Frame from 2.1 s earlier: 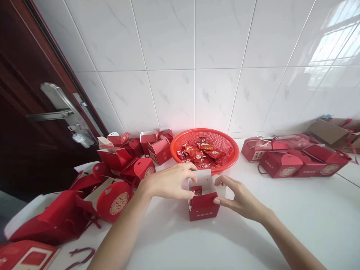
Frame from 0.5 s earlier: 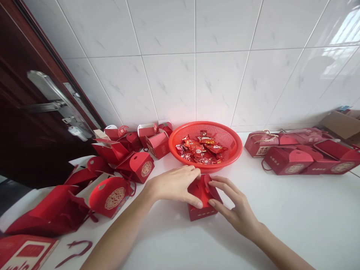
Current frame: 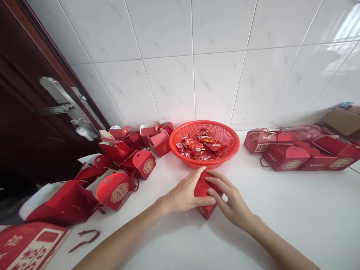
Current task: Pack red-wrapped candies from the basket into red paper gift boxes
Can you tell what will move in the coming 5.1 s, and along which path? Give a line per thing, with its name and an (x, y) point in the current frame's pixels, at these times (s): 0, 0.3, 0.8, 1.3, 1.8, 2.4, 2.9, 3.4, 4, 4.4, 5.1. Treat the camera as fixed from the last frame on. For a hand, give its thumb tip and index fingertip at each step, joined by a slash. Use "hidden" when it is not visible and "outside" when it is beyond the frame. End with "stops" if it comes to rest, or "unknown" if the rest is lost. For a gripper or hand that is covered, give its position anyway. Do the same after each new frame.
red paper gift box: (206, 196) (208, 202) (212, 203) (211, 203) (216, 203) (214, 199) (213, 197) (212, 194) (212, 195) (205, 191) (236, 175)
left hand: (216, 202)/(208, 167) (215, 202)/(209, 171) (212, 207)/(208, 182) (205, 192)/(207, 182) (211, 204)/(208, 180) (208, 201)/(208, 184) (206, 200)/(211, 187) (205, 200)/(210, 189) (206, 200)/(210, 189) (201, 195)/(207, 184) (204, 204)/(209, 187)
right hand: (210, 189)/(204, 180) (211, 189)/(203, 183) (212, 196)/(206, 182) (211, 197)/(205, 180) (213, 214)/(206, 180) (213, 199)/(206, 179) (212, 199)/(205, 178) (219, 180)/(210, 171) (219, 182)/(210, 172) (207, 205)/(205, 185) (238, 174)/(238, 168)

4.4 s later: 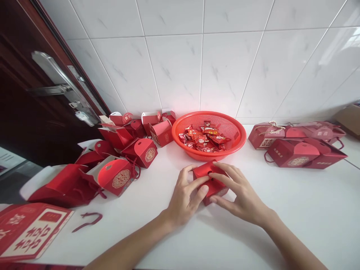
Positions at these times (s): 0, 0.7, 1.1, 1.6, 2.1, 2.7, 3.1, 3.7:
red paper gift box: (210, 182) (241, 168) (270, 151) (286, 154) stops
red paper gift box with cord handle: (113, 175) (113, 175) (113, 175) (113, 175) (113, 175) (113, 178) (164, 180) (197, 186)
left hand: (204, 186)/(210, 175) (207, 194)/(212, 179) (207, 193)/(212, 184) (205, 192)/(210, 185) (201, 189)/(205, 180) (105, 162)/(108, 163) (163, 165)/(164, 169) (201, 180)/(211, 174)
right hand: (210, 196)/(209, 176) (243, 167)/(243, 162) (266, 149)/(263, 139) (250, 158)/(247, 157) (254, 161)/(254, 162) (247, 160)/(244, 159) (229, 170)/(224, 166) (211, 197)/(206, 175)

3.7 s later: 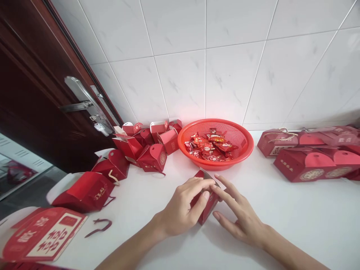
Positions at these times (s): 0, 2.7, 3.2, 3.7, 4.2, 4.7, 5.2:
red paper gift box with cord handle: (204, 197) (197, 188) stops
red and gold candy packet: hidden hidden hidden (202, 142) (207, 132) (206, 139) (206, 133)
right hand: (217, 210)/(212, 186) (212, 139)/(210, 137) (207, 152)/(199, 140) (205, 146)/(203, 145) (212, 132)/(209, 132) (210, 134)/(215, 135) (214, 129)/(219, 131)

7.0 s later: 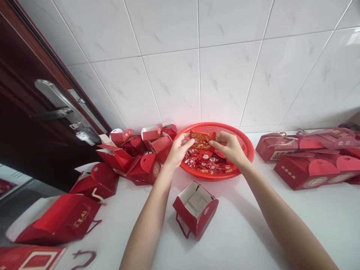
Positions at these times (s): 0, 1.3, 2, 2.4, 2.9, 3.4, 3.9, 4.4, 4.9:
red and gold candy packet: (201, 140) (194, 137) (203, 147) stops
small red-wrapped candy: hidden hidden hidden hidden hidden (210, 177) (216, 160) (220, 152) (210, 148)
left hand: (197, 140)/(193, 136) (190, 134)/(184, 136) (202, 141)/(196, 142) (202, 140)/(197, 141) (201, 141)/(197, 141) (201, 141)/(197, 141) (198, 139)/(195, 139) (199, 140)/(196, 140) (206, 143)/(203, 143)
right hand: (208, 141)/(217, 144) (221, 164)/(217, 161) (229, 178)/(228, 172) (222, 174)/(217, 168) (216, 178)/(202, 182) (217, 179)/(213, 185) (221, 168)/(222, 166) (220, 162)/(228, 154) (210, 153)/(213, 145)

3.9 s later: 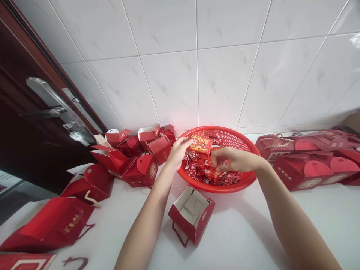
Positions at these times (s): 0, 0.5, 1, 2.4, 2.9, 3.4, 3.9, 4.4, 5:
red and gold candy packet: (201, 145) (202, 145) (200, 147) (198, 150) (199, 139) (198, 141) (198, 139) stops
small red-wrapped candy: (214, 161) (217, 153) (208, 150) (206, 149) (187, 135) stops
red and white patterned candy: hidden hidden hidden hidden hidden hidden hidden (201, 159) (208, 135)
left hand: (196, 141)/(193, 141) (197, 142)/(194, 141) (204, 145)/(200, 145) (207, 148)/(201, 149) (191, 137)/(188, 140) stops
right hand: (218, 170)/(220, 168) (217, 164)/(226, 156) (207, 155)/(210, 147) (205, 157)/(208, 148) (206, 155)/(206, 154) (201, 173)/(191, 171) (208, 174)/(197, 170) (206, 172)/(205, 164) (202, 145)/(209, 141)

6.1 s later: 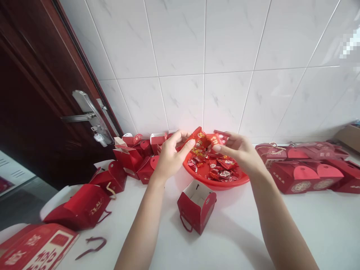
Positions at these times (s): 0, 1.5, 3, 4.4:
red paper gift box with cord handle: (197, 206) (198, 213) (202, 214) (201, 214)
red and gold candy packet: (197, 143) (192, 178) (202, 210) (202, 210)
red and white patterned candy: (218, 140) (206, 166) (198, 186) (199, 203)
left hand: (198, 142)/(194, 141) (188, 201)/(196, 183) (193, 229)/(190, 182) (195, 227)/(191, 181)
right hand: (212, 146)/(208, 136) (196, 173)/(199, 176) (200, 189)/(208, 194) (205, 195)/(200, 200)

